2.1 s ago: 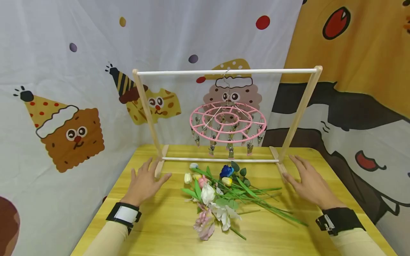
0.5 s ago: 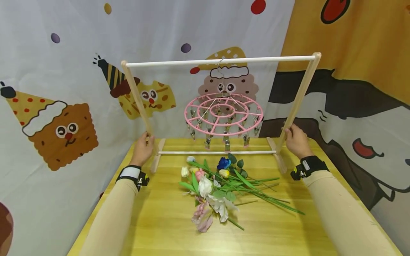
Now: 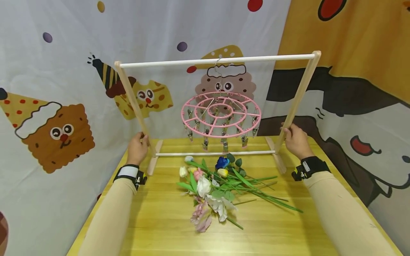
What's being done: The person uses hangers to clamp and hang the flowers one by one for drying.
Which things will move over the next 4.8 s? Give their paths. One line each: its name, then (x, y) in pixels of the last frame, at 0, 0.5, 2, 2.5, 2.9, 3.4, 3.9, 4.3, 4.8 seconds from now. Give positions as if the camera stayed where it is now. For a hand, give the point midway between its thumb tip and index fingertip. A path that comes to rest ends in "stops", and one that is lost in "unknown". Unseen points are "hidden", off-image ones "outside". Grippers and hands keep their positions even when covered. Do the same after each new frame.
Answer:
pink round clip hanger: (221, 112) (222, 115) (223, 120) stops
left hand: (147, 135) (147, 136) (145, 142) (145, 143) (145, 144) (147, 150) (169, 163) (191, 175) (212, 184)
right hand: (287, 126) (289, 128) (292, 135) (294, 136) (294, 136) (293, 148) (269, 166) (246, 184) (238, 191)

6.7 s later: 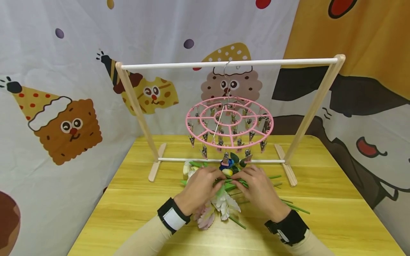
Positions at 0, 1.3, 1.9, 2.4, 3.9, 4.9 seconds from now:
white flower with short leafy stem: hidden (215, 185) (216, 186) (220, 186) (225, 184) (229, 183)
left hand: (227, 181) (215, 173) (217, 169) (219, 168) (221, 169) (225, 168)
right hand: (235, 183) (255, 162) (237, 160) (231, 159) stops

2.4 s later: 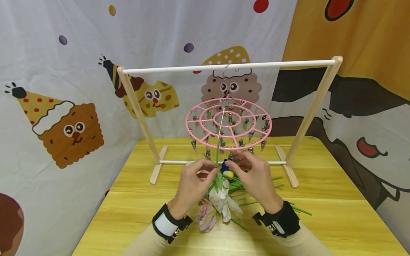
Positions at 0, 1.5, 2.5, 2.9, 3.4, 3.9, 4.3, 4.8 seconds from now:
white flower with short leafy stem: (220, 186) (226, 184) (229, 184) (230, 184) (229, 184) (233, 184) stops

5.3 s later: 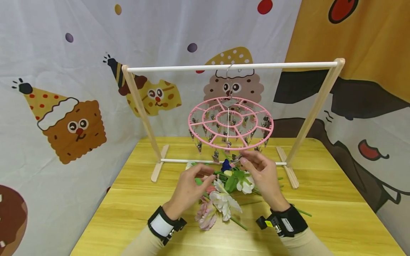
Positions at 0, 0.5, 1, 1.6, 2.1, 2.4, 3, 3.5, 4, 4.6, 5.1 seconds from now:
white flower with short leafy stem: (242, 181) (249, 178) (256, 174) (258, 168) (257, 154) stops
left hand: (217, 175) (211, 177) (205, 178) (202, 180) (199, 181) (201, 181) (205, 181) (214, 180) (220, 179) (230, 179) (236, 181)
right hand: (244, 157) (252, 154) (261, 151) (268, 148) (272, 163) (268, 180) (260, 190) (260, 191) (261, 189) (258, 185) (240, 184)

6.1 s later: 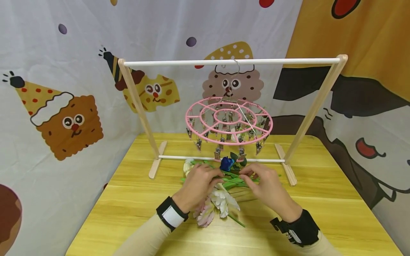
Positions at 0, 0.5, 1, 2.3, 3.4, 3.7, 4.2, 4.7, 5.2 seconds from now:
yellow tulip: (223, 175) (219, 176) (218, 175) (217, 178) (226, 176) (227, 175) (230, 177) (234, 179) (237, 180)
left hand: (226, 181) (219, 178) (219, 176) (227, 168) (227, 165) (227, 165) (229, 166) stops
right hand: (244, 177) (264, 163) (279, 151) (236, 157) stops

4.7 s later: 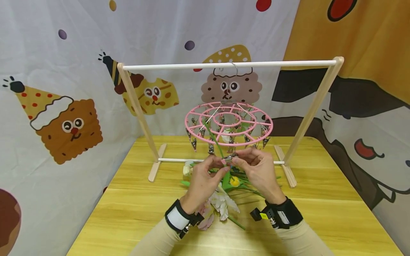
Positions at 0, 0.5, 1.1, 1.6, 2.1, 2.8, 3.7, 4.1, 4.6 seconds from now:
yellow tulip: (233, 181) (236, 182) (247, 181) (253, 177) (257, 174) (264, 167) (264, 155) (260, 153) (260, 153)
left hand: (231, 168) (231, 169) (229, 171) (223, 176) (215, 178) (205, 179) (194, 178) (191, 177) (195, 177)
right hand: (236, 158) (236, 156) (241, 155) (246, 155) (253, 153) (263, 148) (270, 144) (274, 147) (263, 176)

